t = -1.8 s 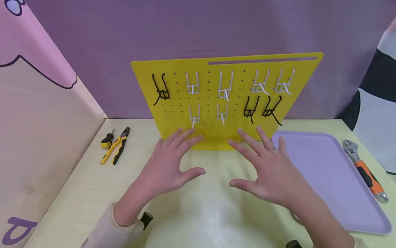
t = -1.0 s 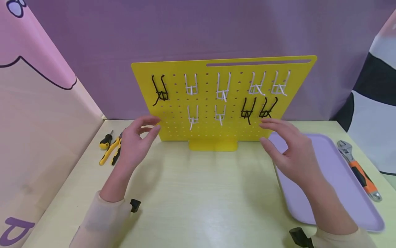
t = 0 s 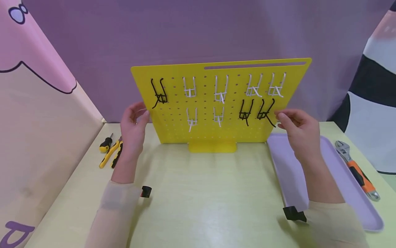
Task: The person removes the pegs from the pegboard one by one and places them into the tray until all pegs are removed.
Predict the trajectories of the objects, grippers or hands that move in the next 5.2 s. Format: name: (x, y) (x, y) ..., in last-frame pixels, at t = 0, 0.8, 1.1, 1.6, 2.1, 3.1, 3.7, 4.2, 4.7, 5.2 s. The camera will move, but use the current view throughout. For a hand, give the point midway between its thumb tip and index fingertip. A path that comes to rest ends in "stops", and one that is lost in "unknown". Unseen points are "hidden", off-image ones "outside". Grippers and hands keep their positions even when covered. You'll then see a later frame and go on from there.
black wire peg hook: (264, 114) (264, 114) (263, 114) (263, 114) (263, 114) (267, 117) (277, 125) (286, 133) (284, 138) (281, 143)
right hand: (282, 114) (279, 106) (278, 104) (276, 103) (278, 103) (281, 105) (289, 112) (298, 119) (294, 125) (290, 130)

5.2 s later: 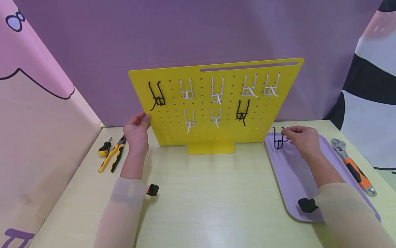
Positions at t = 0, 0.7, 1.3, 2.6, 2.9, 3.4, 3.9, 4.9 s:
right hand: (286, 129) (284, 136) (285, 139) (294, 119) (290, 110) (276, 109) (263, 111) (254, 107)

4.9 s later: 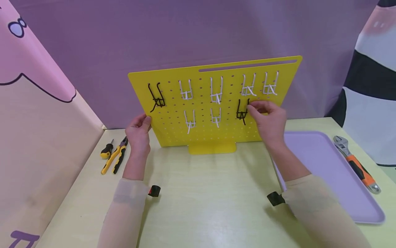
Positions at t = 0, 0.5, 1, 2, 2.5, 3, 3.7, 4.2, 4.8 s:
black wire peg hook: (242, 114) (242, 114) (241, 115) (266, 126) (281, 133) (289, 136) (293, 143) (293, 145) (293, 149)
right hand: (254, 106) (253, 106) (253, 107) (278, 116) (291, 121) (299, 123) (301, 131) (300, 136) (300, 139)

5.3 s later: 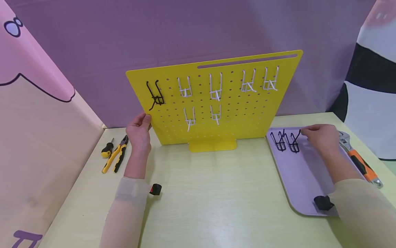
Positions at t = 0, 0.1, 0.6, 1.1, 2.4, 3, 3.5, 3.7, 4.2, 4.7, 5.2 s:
right hand: (307, 129) (310, 124) (310, 107) (294, 103) (240, 116) (235, 116) (231, 115) (230, 113) (227, 110) stops

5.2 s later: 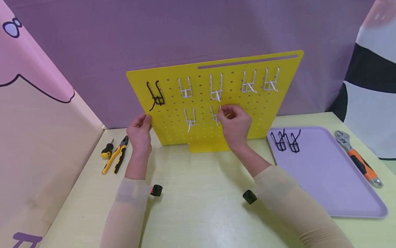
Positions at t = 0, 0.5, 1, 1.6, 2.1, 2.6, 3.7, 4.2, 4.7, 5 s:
white wire peg hook: (215, 116) (215, 116) (216, 116) (216, 122) (231, 129) (265, 130) (313, 131) (313, 134) (309, 141) (307, 143)
right hand: (227, 111) (227, 110) (227, 111) (227, 112) (242, 118) (275, 120) (322, 119) (321, 123) (316, 130) (313, 134)

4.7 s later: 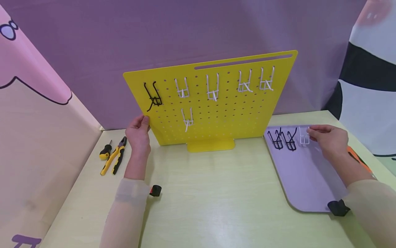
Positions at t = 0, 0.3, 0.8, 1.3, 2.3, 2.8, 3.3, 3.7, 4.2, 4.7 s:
right hand: (312, 128) (309, 132) (310, 136) (314, 130) (296, 104) (257, 117) (228, 122) (214, 119) (205, 118) (201, 115)

